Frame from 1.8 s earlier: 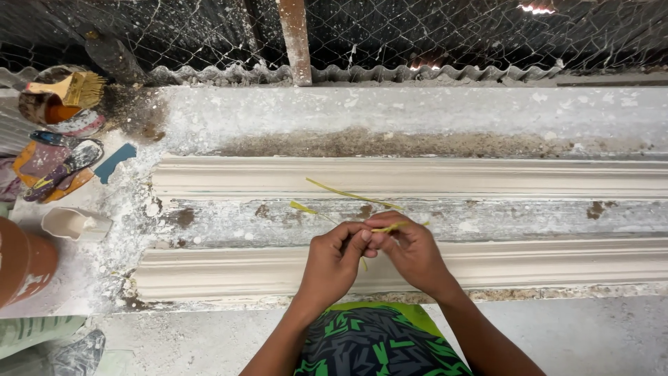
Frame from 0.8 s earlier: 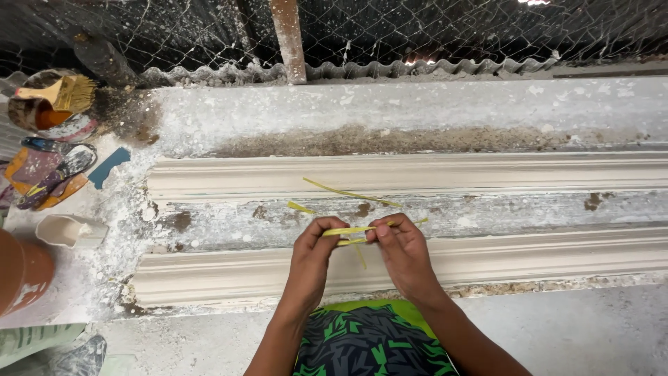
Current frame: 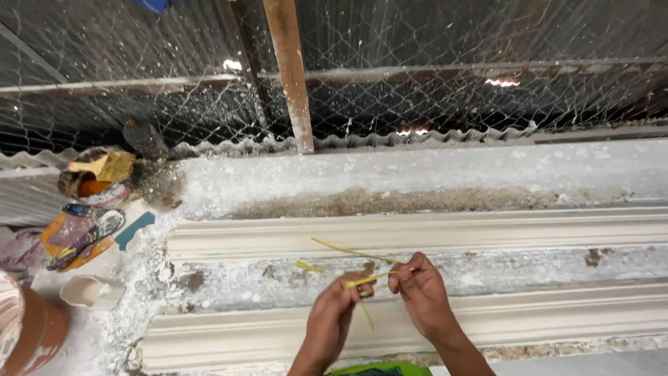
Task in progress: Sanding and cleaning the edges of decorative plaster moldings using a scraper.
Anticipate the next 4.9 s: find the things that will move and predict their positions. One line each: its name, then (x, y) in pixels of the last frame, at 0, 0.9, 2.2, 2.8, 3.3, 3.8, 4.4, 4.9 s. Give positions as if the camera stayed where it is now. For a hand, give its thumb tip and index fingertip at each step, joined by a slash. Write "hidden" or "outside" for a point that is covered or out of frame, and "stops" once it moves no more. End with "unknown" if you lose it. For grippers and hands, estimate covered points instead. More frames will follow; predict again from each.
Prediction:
yellow plastic twine piece: (371, 279) (392, 283) (412, 285) (409, 273) stops
yellow plastic twine piece: (322, 272) (322, 272) (343, 288) (397, 282) (400, 281) (384, 273) (384, 285) (381, 322)
left hand: (344, 286)/(361, 287) (358, 289)/(369, 295) (347, 308)/(357, 294) (382, 325)/(393, 312) (377, 310)/(387, 312) (376, 297)/(384, 302) (382, 299)/(385, 307) (368, 324)/(383, 310)
right hand: (399, 274)/(403, 279) (407, 276)/(409, 278) (426, 288)/(424, 289) (387, 290)/(376, 286) (405, 262)/(399, 272) (393, 274)/(373, 269) (387, 278)/(374, 286) (384, 324)/(383, 333)

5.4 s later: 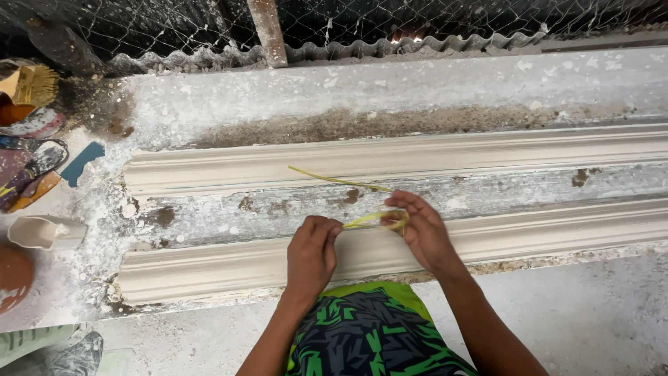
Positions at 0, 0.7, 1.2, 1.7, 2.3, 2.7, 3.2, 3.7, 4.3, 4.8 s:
yellow plastic twine piece: (374, 218) (381, 210) (366, 214) (359, 248) (357, 260) (369, 248) (370, 243) (373, 237) (368, 231) (368, 242)
left hand: (338, 236)/(343, 229) (358, 242)/(359, 237) (361, 256)/(366, 243) (377, 284)/(381, 281) (381, 294)/(383, 292) (364, 265)/(370, 266) (366, 235)/(369, 242) (368, 234)/(368, 234) (363, 239)/(366, 232) (358, 239)/(364, 240)
right hand: (408, 209)/(395, 196) (365, 225)/(351, 225) (366, 229)/(355, 228) (376, 273)/(378, 282) (381, 290)/(393, 294) (370, 258)/(365, 258) (372, 234)/(377, 236) (376, 239)/(386, 236) (371, 237)/(379, 235) (369, 233)/(370, 226)

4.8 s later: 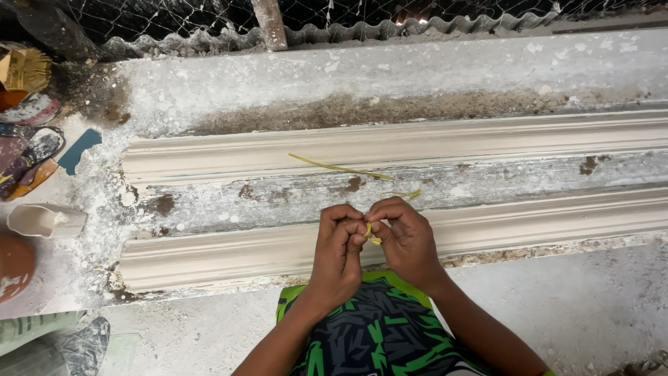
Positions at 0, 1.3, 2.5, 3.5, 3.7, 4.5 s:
yellow plastic twine piece: (371, 233) (367, 219) (373, 215) (373, 234) (365, 217) (342, 234)
left hand: (361, 230)/(366, 231) (363, 220)/(363, 227) (366, 228)/(367, 221) (349, 243)/(356, 258) (354, 227)/(360, 223) (333, 210)/(342, 206)
right hand: (372, 224)/(373, 216) (370, 223)/(373, 218) (391, 209)/(388, 206) (387, 232)/(386, 242) (369, 222)/(368, 223) (359, 254)/(369, 252)

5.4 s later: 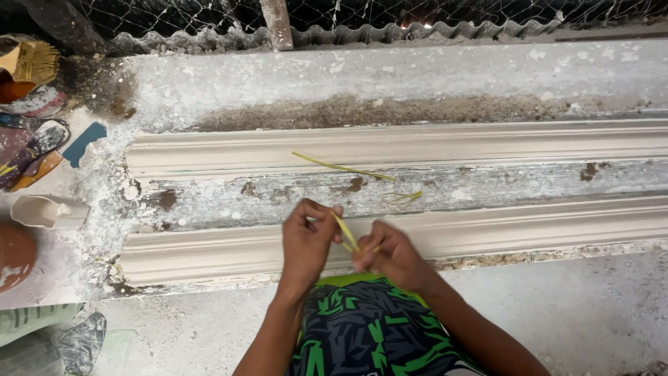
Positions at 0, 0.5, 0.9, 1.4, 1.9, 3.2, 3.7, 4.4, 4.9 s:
yellow plastic twine piece: (347, 232) (366, 231) (384, 232) (345, 229) (401, 220) (489, 219) (430, 182) (435, 185) (435, 185)
yellow plastic twine piece: (341, 168) (341, 168) (341, 168) (341, 168) (341, 168) (341, 168) (341, 168) (344, 167) (409, 181)
left hand: (344, 214)/(336, 221) (340, 240)/(357, 251) (373, 245)/(365, 249) (330, 197)/(323, 198) (378, 236)/(386, 242) (454, 215)/(446, 227) (391, 200)/(391, 214) (381, 175)/(380, 166) (439, 188)/(444, 182)
right hand: (371, 245)/(380, 243) (393, 212)/(395, 216) (394, 215)/(395, 218) (365, 244)/(375, 245) (417, 213)/(420, 215) (462, 231)/(456, 208) (573, 196)/(560, 195) (503, 220)/(511, 231) (460, 210)/(438, 223)

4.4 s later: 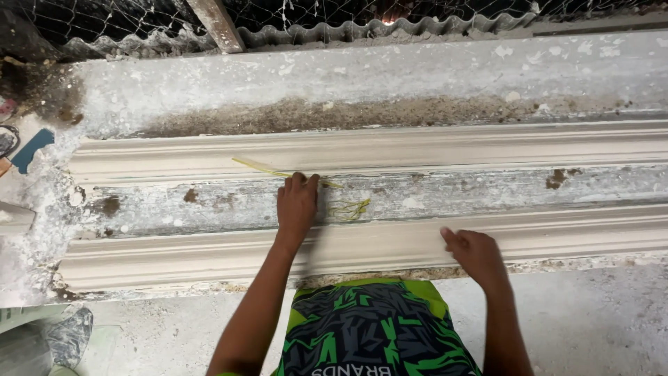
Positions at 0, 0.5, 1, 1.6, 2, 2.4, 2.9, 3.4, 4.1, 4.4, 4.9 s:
yellow plastic twine piece: (286, 175) (335, 197) (398, 208) (390, 205) (386, 206) (387, 210) (374, 227) (387, 213) (403, 201) (384, 213) (383, 222)
left hand: (315, 187)/(315, 177) (353, 208)/(355, 202) (388, 233)/(390, 230) (381, 221)/(383, 222) (380, 218)/(379, 222) (380, 215)/(376, 211) (363, 234)/(371, 224) (367, 214)/(372, 216) (391, 235)/(390, 229) (390, 251)/(397, 240) (398, 271)/(407, 271)
right hand: (443, 238)/(454, 250) (387, 228)/(370, 239) (408, 204)/(392, 211) (400, 204)/(390, 213) (396, 206)/(376, 199) (391, 207)/(380, 215) (380, 232)/(373, 234) (364, 226)/(359, 204) (397, 208)/(389, 204) (394, 236)/(384, 239) (395, 266)/(393, 273)

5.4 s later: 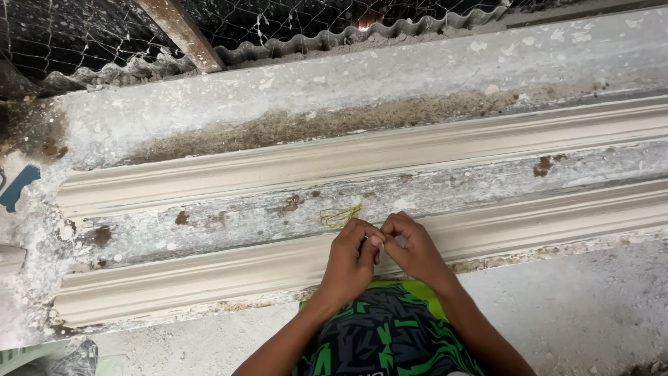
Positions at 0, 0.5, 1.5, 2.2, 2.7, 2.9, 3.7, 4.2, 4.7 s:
yellow plastic twine piece: (379, 240) (379, 237) (378, 231) (366, 226) (370, 228) (371, 229) (376, 232) (378, 228) (380, 235)
left hand: (379, 239)/(382, 241) (373, 222)/(379, 229) (369, 237)/(375, 231) (365, 229)/(368, 232) (373, 231)/(374, 241) (375, 229)/(374, 241) (379, 237)/(378, 233) (370, 234)/(374, 235) (374, 245)/(369, 259)
right hand: (376, 241)/(385, 248) (382, 231)/(383, 224) (383, 232)/(382, 228) (372, 240)/(372, 226) (380, 235)/(380, 229) (383, 234)/(382, 230) (391, 233)/(388, 227) (372, 250)/(364, 224) (397, 236)/(390, 242)

